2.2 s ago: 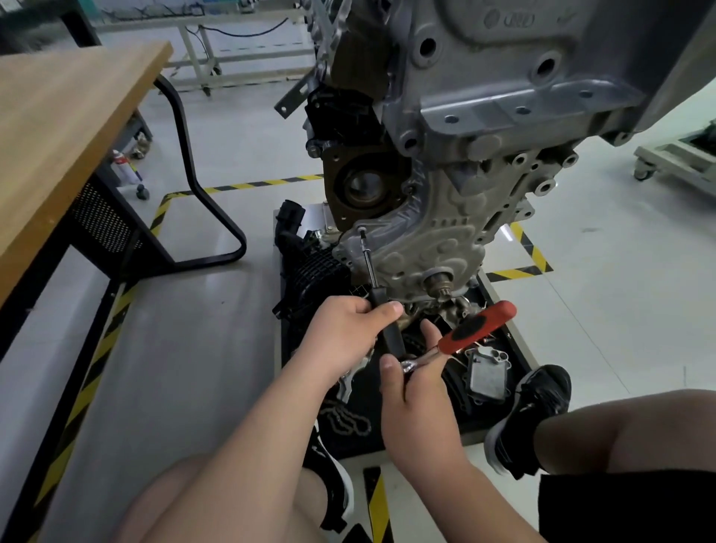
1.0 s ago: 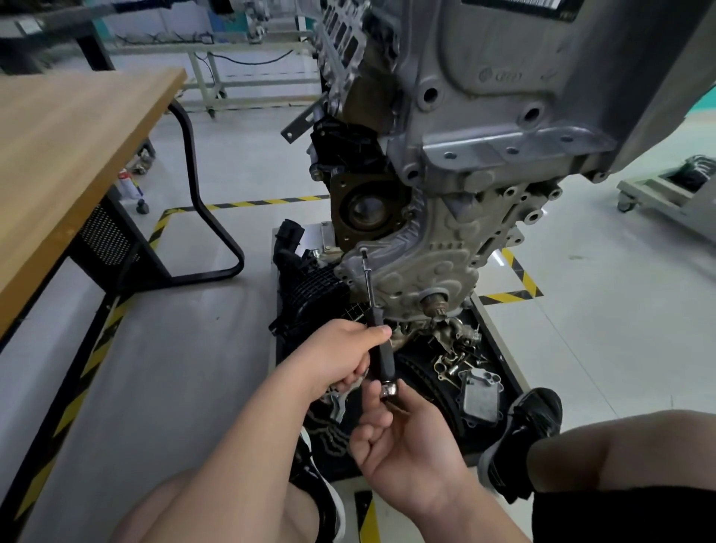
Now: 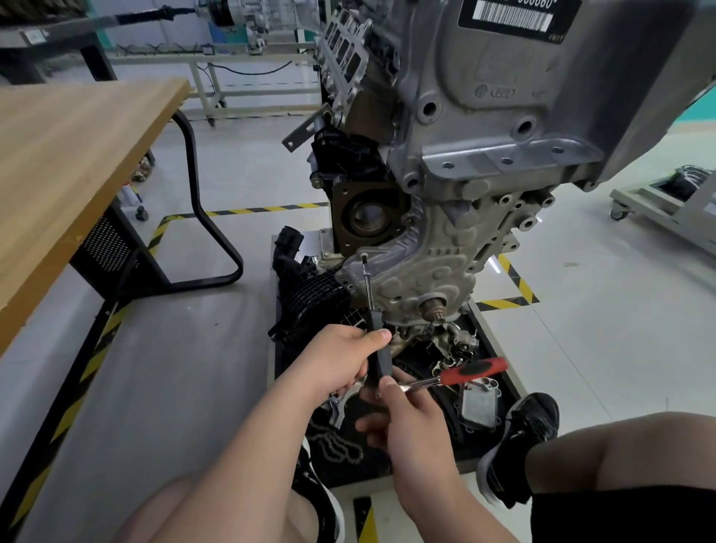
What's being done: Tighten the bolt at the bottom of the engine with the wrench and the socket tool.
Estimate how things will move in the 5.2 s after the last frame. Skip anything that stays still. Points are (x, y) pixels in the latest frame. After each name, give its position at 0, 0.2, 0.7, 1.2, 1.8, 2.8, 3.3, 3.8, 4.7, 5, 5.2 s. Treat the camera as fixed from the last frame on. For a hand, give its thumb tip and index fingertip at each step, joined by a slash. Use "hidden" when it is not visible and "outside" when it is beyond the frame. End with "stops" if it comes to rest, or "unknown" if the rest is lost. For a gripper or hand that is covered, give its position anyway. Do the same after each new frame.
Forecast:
red-handled ratchet wrench: (450, 376) (443, 365) (458, 374) (438, 365) (447, 354) (441, 364) (462, 398) (516, 347) (517, 347) (469, 332) (463, 317)
black-handled socket driver: (376, 322) (378, 322) (379, 319) (380, 318) (383, 313) (384, 316) (404, 325) (438, 295) (438, 291) (439, 287) (433, 285)
left hand: (390, 328)/(375, 362) (391, 326)/(380, 360) (391, 323)/(377, 361) (394, 321)/(377, 357) (400, 320)/(379, 351) (390, 318)/(364, 349) (415, 332)/(392, 366) (445, 298)/(439, 331) (446, 297)/(444, 331) (446, 293)/(458, 327) (436, 291)/(438, 327)
right hand: (382, 376)/(376, 365) (378, 374)/(384, 348) (400, 360)/(374, 366) (382, 371)/(397, 320) (386, 347)/(363, 355) (391, 355)/(382, 368) (400, 384)/(402, 356) (438, 336)/(437, 317) (444, 335)/(441, 321) (442, 331)/(449, 311) (433, 325)/(441, 323)

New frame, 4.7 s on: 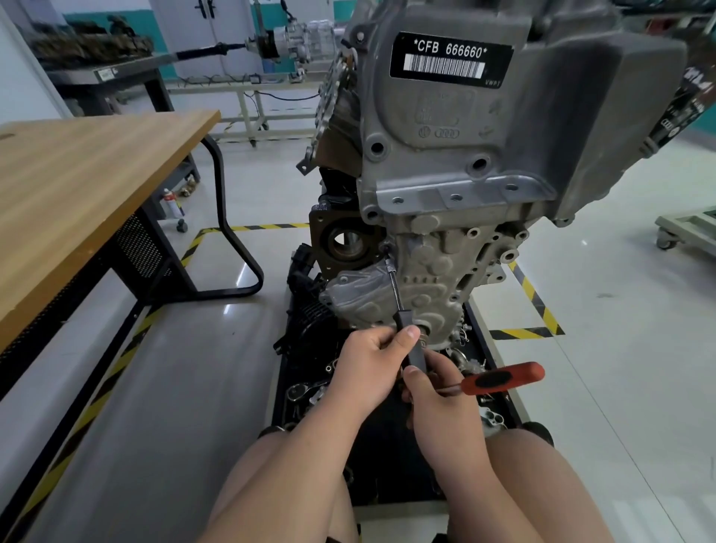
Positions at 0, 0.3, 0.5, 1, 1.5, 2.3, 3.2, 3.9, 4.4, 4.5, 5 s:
red-handled ratchet wrench: (479, 384) (429, 365) (421, 349) (485, 366) (479, 385) (429, 380) (468, 327) (520, 362) (528, 365) (531, 366) (523, 366)
black-handled socket driver: (404, 320) (403, 316) (395, 314) (397, 318) (393, 319) (357, 340) (383, 355) (414, 376) (422, 373) (423, 373) (417, 376)
handful of steel bolts: hidden hidden hidden hidden hidden hidden (306, 358) (306, 353) (323, 352) stops
left hand: (412, 326)/(407, 361) (412, 322)/(415, 359) (401, 320)/(397, 356) (396, 321)/(402, 363) (392, 321)/(395, 358) (360, 322)/(350, 364) (310, 341)/(322, 335) (304, 325)/(324, 327) (311, 340)/(339, 330) (318, 348)/(343, 331) (331, 345)/(345, 334)
right hand: (406, 365)/(404, 350) (401, 361)/(413, 341) (389, 354)/(400, 353) (403, 344)/(383, 346) (413, 344)/(374, 336) (358, 374)/(350, 382) (406, 368)/(398, 361) (445, 399)/(428, 396) (450, 396)/(430, 395) (452, 396)/(433, 395) (447, 396)/(428, 399)

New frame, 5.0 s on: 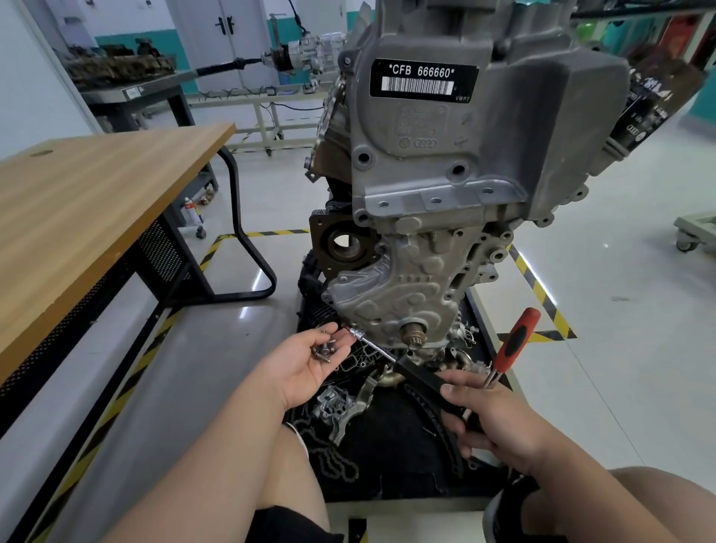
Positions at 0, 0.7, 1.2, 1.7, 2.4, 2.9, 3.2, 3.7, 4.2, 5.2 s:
red-handled ratchet wrench: (505, 357) (507, 354) (501, 359) (481, 376) (421, 406) (409, 396) (414, 396) (414, 391) (434, 404) (439, 381)
black-handled socket driver: (406, 366) (405, 371) (402, 377) (393, 379) (350, 380) (347, 364) (352, 360) (358, 359) (366, 368) (377, 332)
single steel bolt: hidden hidden hidden hidden hidden hidden hidden hidden (318, 344) (365, 388)
left hand: (330, 340)/(343, 329) (333, 323)/(346, 326) (335, 322)/(346, 329) (340, 321)/(336, 330) (334, 324)/(343, 327) (332, 307)/(326, 326) (335, 297)/(339, 321) (329, 306)/(323, 321) (324, 331)/(310, 359) (377, 390)/(364, 423)
right hand: (434, 385)/(415, 387) (436, 390)/(424, 392) (433, 394)/(415, 396) (418, 400)/(402, 398) (357, 409)/(352, 403) (353, 393)/(345, 386) (359, 391)/(347, 386) (367, 387)/(357, 373) (382, 401)/(369, 383) (375, 385)/(375, 361)

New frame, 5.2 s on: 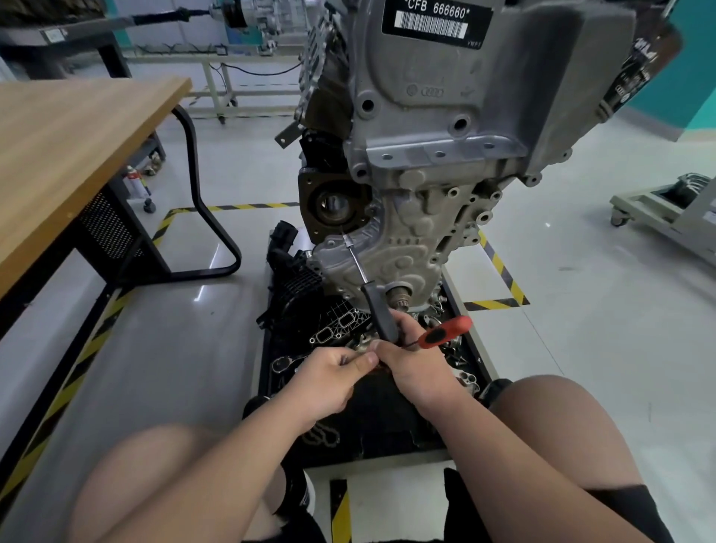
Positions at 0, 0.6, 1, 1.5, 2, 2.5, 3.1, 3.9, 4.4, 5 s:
red-handled ratchet wrench: (433, 337) (444, 318) (440, 315) (444, 318) (445, 347) (419, 362) (409, 367) (386, 382) (378, 385) (358, 372)
black-handled socket driver: (371, 293) (363, 299) (351, 335) (357, 334) (363, 346) (345, 340) (341, 338) (326, 333) stops
single steel bolt: (362, 348) (329, 325) (296, 296) (303, 302) (320, 293) (320, 285) (320, 281) hidden hidden hidden
left hand: (373, 350)/(364, 380) (328, 312)/(338, 321) (292, 292)/(304, 297) (299, 295)/(305, 307) (324, 294)/(329, 304) (327, 283)/(333, 295) (324, 279)/(331, 291) (331, 298)/(334, 314) (327, 306)/(320, 337) (341, 330)/(309, 351)
right hand: (371, 345)/(370, 322) (377, 330)/(360, 323) (385, 352)/(363, 335) (388, 352)/(366, 335) (376, 373)/(362, 366) (350, 372)/(339, 358) (343, 371)/(331, 354) (320, 363)/(320, 365) (330, 355)/(314, 357) (315, 382)/(314, 373)

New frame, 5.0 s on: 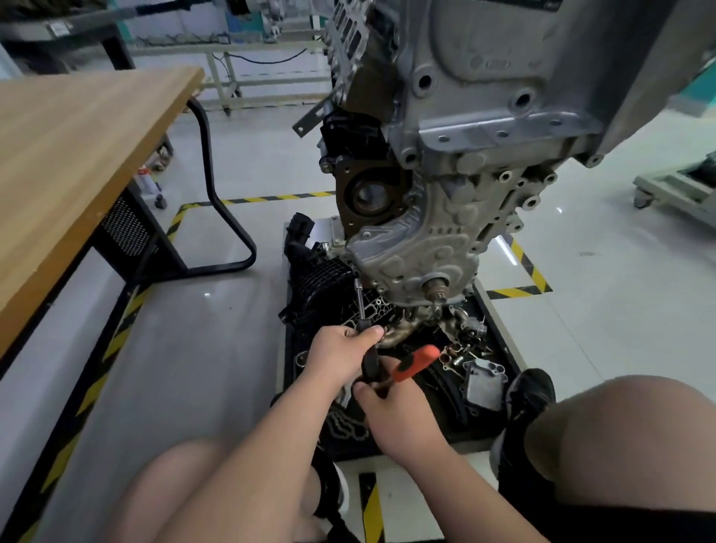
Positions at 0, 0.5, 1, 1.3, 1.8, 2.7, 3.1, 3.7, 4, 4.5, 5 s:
red-handled ratchet wrench: (405, 369) (420, 392) (414, 361) (429, 367) (379, 385) (389, 380) (385, 384) (437, 370) (387, 382) (436, 350) (392, 380)
left hand: (380, 325)/(350, 348) (373, 315)/(384, 346) (378, 325)/(365, 357) (379, 321)/(364, 355) (376, 318)/(374, 348) (380, 317)/(388, 349) (383, 321)/(370, 350) (379, 318)/(369, 351) (382, 325)/(377, 351) (384, 323)/(360, 347) (384, 324)/(380, 346)
right hand: (360, 380)/(358, 371) (373, 363)/(354, 359) (367, 368)/(372, 360) (379, 363)/(369, 360) (385, 364)/(362, 378) (385, 367)/(356, 368) (382, 368)/(363, 372) (380, 370)/(373, 366) (384, 368)/(369, 370) (381, 365)/(401, 341) (387, 364)/(370, 369)

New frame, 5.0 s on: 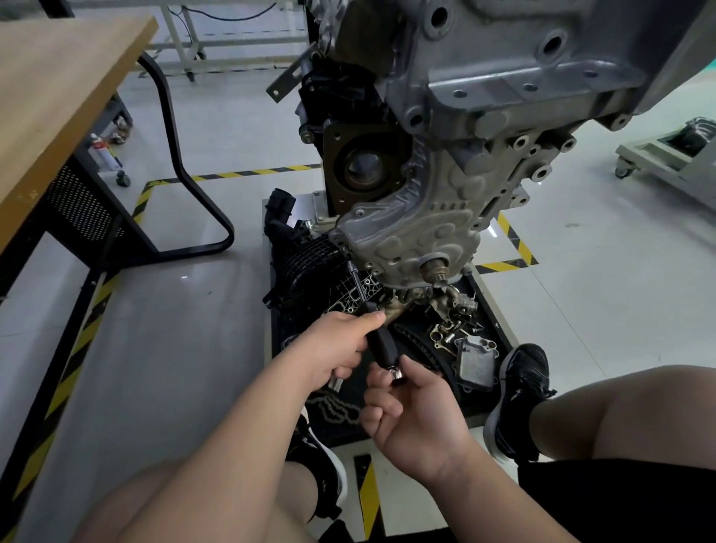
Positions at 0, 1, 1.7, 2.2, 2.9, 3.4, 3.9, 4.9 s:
red-handled ratchet wrench: (396, 374) (453, 344) (440, 366) (441, 360) (428, 374) (395, 377) (387, 381) (345, 401)
left hand: (382, 312)/(379, 335) (381, 304)/(362, 336) (388, 315)/(363, 342) (381, 308)/(363, 343) (387, 314)/(364, 334) (387, 314)/(363, 345) (389, 321)/(360, 341) (385, 320)/(367, 346)
right hand: (389, 356)/(371, 364) (392, 353)/(396, 338) (386, 354)/(373, 360) (390, 355)/(374, 356) (391, 348)/(367, 394) (401, 356)/(372, 390) (388, 360)/(370, 387) (383, 362)/(379, 390)

